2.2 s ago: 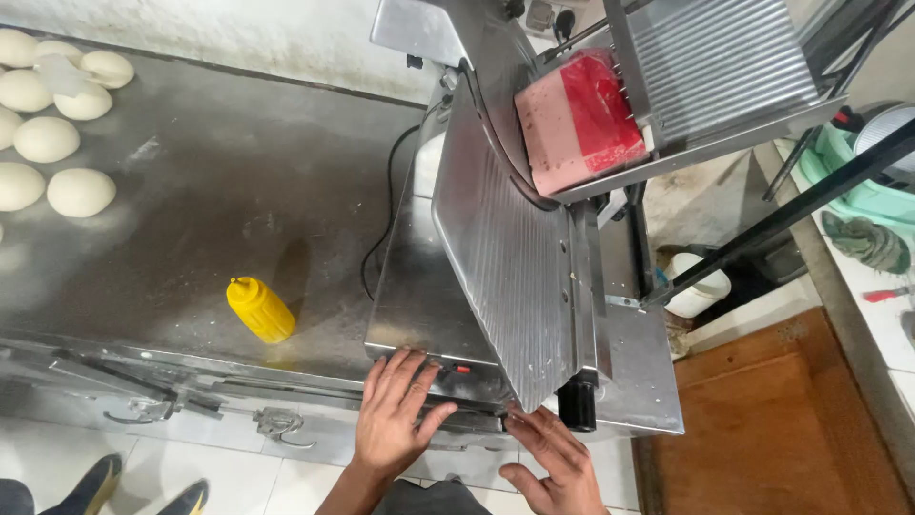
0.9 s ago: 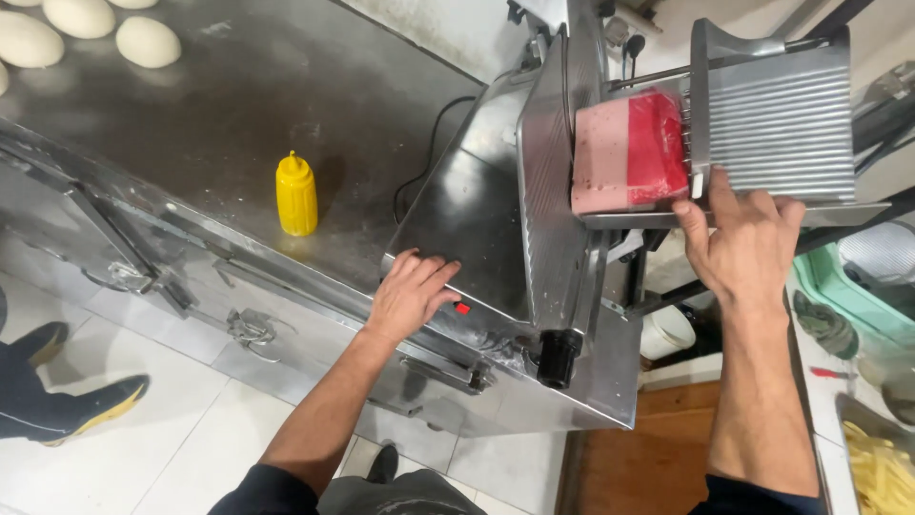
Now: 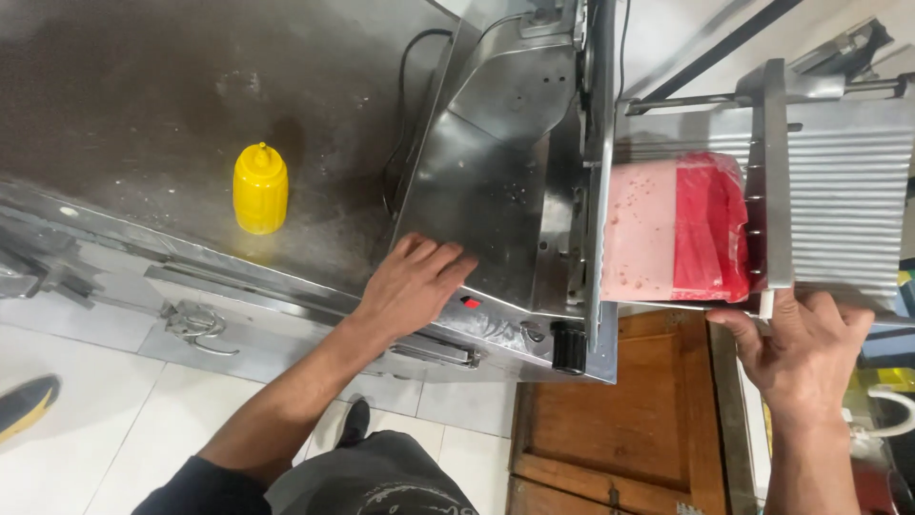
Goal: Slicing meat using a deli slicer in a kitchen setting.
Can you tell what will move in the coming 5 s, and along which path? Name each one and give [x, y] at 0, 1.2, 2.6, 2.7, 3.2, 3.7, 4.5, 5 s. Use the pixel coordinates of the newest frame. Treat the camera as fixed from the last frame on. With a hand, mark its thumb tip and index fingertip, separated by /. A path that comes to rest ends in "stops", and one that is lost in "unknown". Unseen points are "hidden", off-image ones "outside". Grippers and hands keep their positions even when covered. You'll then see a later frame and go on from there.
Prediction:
ham block in red wrapper: [675, 229] [688, 151] [682, 205] [683, 219] [683, 250] [683, 216] [690, 160] [681, 113]
ribbed metal slicer carriage: [836, 203] [818, 135] [822, 182] [829, 191] [839, 229] [822, 193] [825, 149] [803, 107]
thin pink ham slice: hidden [566, 171] [454, 259] stops
thin pink ham slice: hidden hidden hidden hidden hidden hidden [578, 166] [536, 198]
left hand: [451, 280]/[470, 259] [559, 169]/[556, 158] [481, 232]/[474, 215] [476, 223]/[473, 205] [478, 195]/[482, 159] [542, 201]/[531, 159] [569, 176]/[569, 167] [532, 185]/[532, 175]
right hand: [709, 313]/[772, 258] [713, 238]/[764, 206] [705, 288]/[785, 237] [709, 309]/[789, 256] [724, 339]/[789, 280] [709, 295]/[755, 274] [711, 240]/[766, 201] [718, 204]/[774, 158]

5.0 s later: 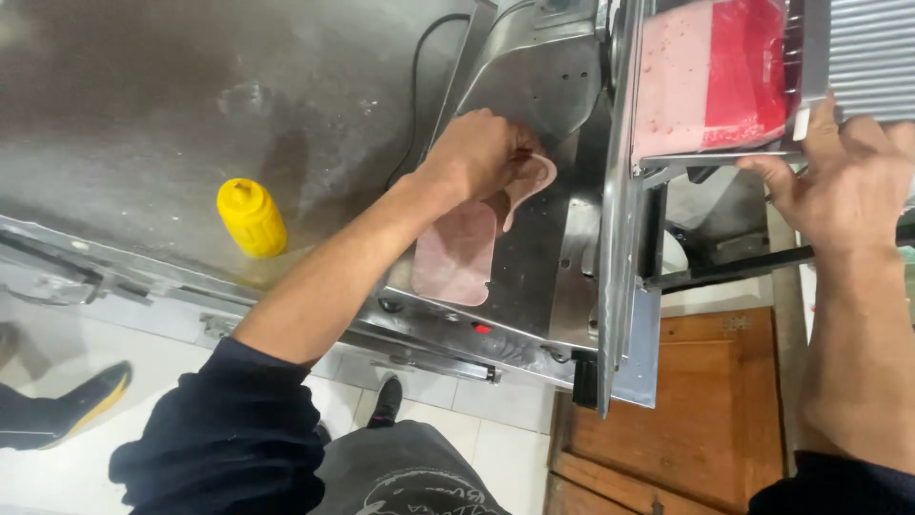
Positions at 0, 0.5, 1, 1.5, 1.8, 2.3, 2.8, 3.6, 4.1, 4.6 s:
ham block in red wrapper: [709, 74] [705, 75] [708, 79] [708, 86] [695, 139] [685, 218] [694, 158] [693, 78] stops
ribbed metal slicer carriage: [866, 54] [857, 64] [844, 67] [878, 59] [904, 98] [892, 178] [864, 113] [829, 44] [832, 48] [819, 42]
thin pink ham slice: [525, 183] [478, 288] [477, 262] [468, 254] [464, 243] [445, 233] [445, 233] [445, 233] hidden hidden
thin pink ham slice: hidden hidden hidden hidden hidden hidden [588, 131] [532, 153] [469, 291] [459, 263]
left hand: [538, 167]/[538, 157] [495, 248]/[498, 231] [498, 223]/[492, 208] [480, 207]/[481, 191] [478, 189]/[473, 162] [483, 154]/[489, 132] [583, 160]/[578, 114] [553, 153]/[545, 146] [493, 264]/[492, 251] [486, 229]/[484, 213]
right hand: [758, 176]/[827, 119] [741, 170]/[825, 105] [749, 169]/[826, 105] [734, 171]/[825, 103] [730, 226]/[812, 165] [735, 305]/[816, 247] [727, 240]/[800, 175] [723, 165]/[804, 108] [731, 169]/[810, 106] [722, 160]/[807, 92]

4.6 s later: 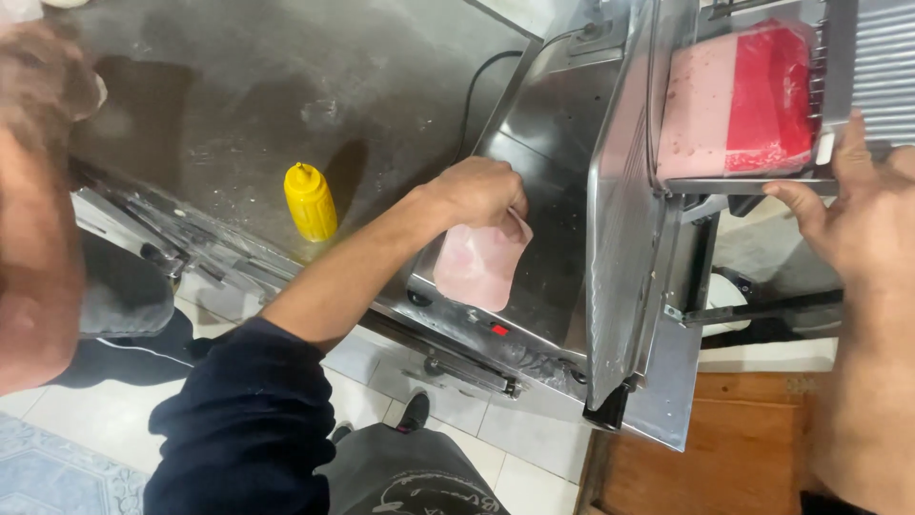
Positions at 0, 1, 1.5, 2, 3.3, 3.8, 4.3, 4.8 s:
ham block in red wrapper: [738, 103] [728, 128] [708, 236] [725, 206] [736, 110] [736, 104] [743, 110] [735, 110]
ribbed metal slicer carriage: [878, 74] [905, 90] outside outside [886, 97] [897, 94] [880, 101] [878, 101]
thin pink ham slice: [480, 262] [485, 242] [476, 235] [476, 235] [476, 235] hidden hidden hidden
thin pink ham slice: hidden hidden hidden hidden [528, 189] [483, 271] [489, 255] [511, 282]
left hand: [516, 239]/[515, 225] [488, 260]/[482, 222] [507, 237]/[499, 197] [600, 191]/[598, 158] [548, 198]/[551, 187] [510, 245]/[516, 234] [513, 227]/[511, 211] [522, 270]/[526, 258]
right hand: [769, 191]/[866, 126] [752, 217]/[849, 148] [754, 335]/[853, 281] [761, 290]/[848, 225] [774, 208]/[859, 142] [762, 192]/[859, 128] [777, 191]/[865, 133] [768, 198]/[860, 131]

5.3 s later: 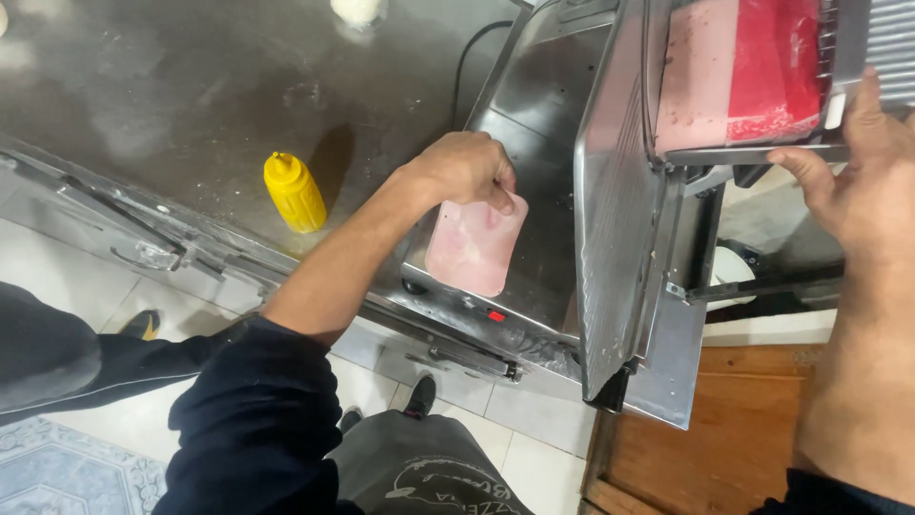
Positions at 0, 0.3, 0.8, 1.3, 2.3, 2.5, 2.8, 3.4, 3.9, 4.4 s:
ham block in red wrapper: [739, 72] [741, 67] [732, 83] [701, 233] [731, 116] [737, 96] [744, 81] stops
ribbed metal slicer carriage: [884, 50] [872, 36] outside outside outside outside [900, 50] [901, 66] [894, 70] [894, 62]
thin pink ham slice: [475, 245] [471, 241] [455, 233] stops
thin pink ham slice: hidden hidden hidden hidden [599, 151] [587, 147] [513, 200] [488, 252] [500, 270] [478, 249]
left hand: [503, 209]/[505, 194] [498, 209]/[501, 191] [480, 204]/[480, 195] [475, 191]/[490, 181] [580, 145]/[583, 135] [573, 140]/[574, 134] [545, 182]/[535, 170] [524, 233]/[522, 224] [526, 260]/[521, 252] [516, 218]/[509, 206]
right hand: [770, 160]/[870, 87] [767, 152]/[867, 80] [761, 181]/[872, 97] [751, 344]/[848, 285] [767, 210]/[857, 147] [767, 187]/[859, 123] [781, 183]/[857, 125] [764, 168]/[861, 91] [785, 186]/[872, 115] [774, 177]/[867, 109]

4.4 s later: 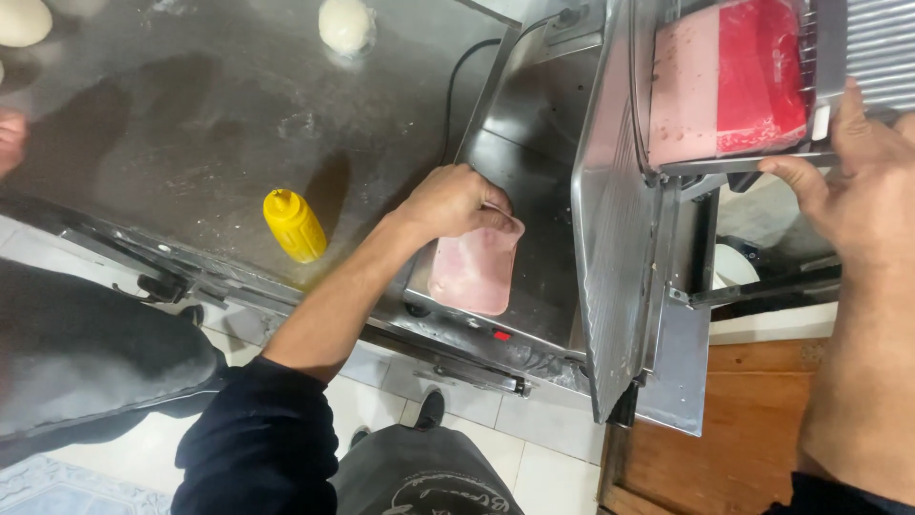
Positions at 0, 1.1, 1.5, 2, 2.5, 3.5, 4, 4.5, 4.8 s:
ham block in red wrapper: [726, 83] [716, 80] [713, 77] [722, 79] [728, 82] [706, 113] [684, 218] [701, 189] [710, 152]
ribbed metal slicer carriage: [875, 54] [880, 40] [872, 42] [868, 52] [866, 54] outside [914, 166] [909, 135] [866, 101]
thin pink ham slice: [475, 263] [481, 286] [472, 282] [481, 310] [475, 267] [462, 245] stops
left hand: [511, 231]/[503, 218] [517, 276]/[508, 262] [511, 253]/[505, 240] [521, 296]/[509, 283] [513, 233]/[504, 218] [486, 284]/[478, 244] [490, 263]/[491, 206] [570, 185]/[568, 146] [593, 158]/[590, 126]
right hand: [765, 174]/[851, 102] [752, 171]/[841, 99] [757, 178]/[841, 103] [759, 169]/[844, 98] [757, 164]/[842, 92] [741, 201]/[833, 127] [739, 317]/[821, 250] [745, 282]/[825, 210] [745, 243]/[806, 198]

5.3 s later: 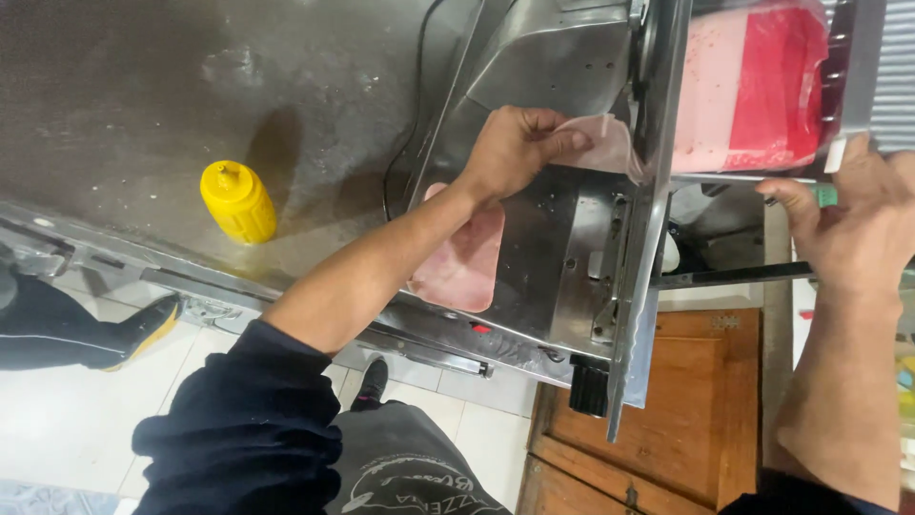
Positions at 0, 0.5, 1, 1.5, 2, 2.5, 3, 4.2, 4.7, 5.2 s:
ham block in red wrapper: [749, 90] [733, 72] [736, 68] [738, 75] [727, 144] [703, 234] [721, 153] [736, 62] [735, 63] [750, 65]
ribbed metal slicer carriage: [886, 74] [858, 57] [871, 55] [873, 63] outside outside outside [887, 49] [877, 53] [874, 50]
thin pink ham slice: [598, 145] [508, 247] [478, 274] [470, 258] [463, 232] [460, 222] [460, 222] [460, 222] hidden hidden
thin pink ham slice: hidden hidden hidden hidden hidden hidden [620, 118] [496, 236] [482, 294] [467, 240]
left hand: [583, 141]/[584, 136] [527, 216]/[539, 206] [513, 241]/[514, 228] [499, 224]/[496, 199] [480, 178]/[470, 165] [488, 167]/[495, 142] [606, 145]/[598, 103] [514, 228]/[510, 218] [519, 286]/[519, 265] [505, 213]/[500, 196]
right hand: [763, 187]/[827, 137] [759, 174]/[839, 111] [763, 169]/[853, 101] [756, 163]/[838, 102] [745, 249]/[853, 185] [744, 335]/[837, 275] [748, 251]/[842, 191] [767, 174]/[847, 107] [759, 162]/[833, 101] [763, 154]/[813, 105]

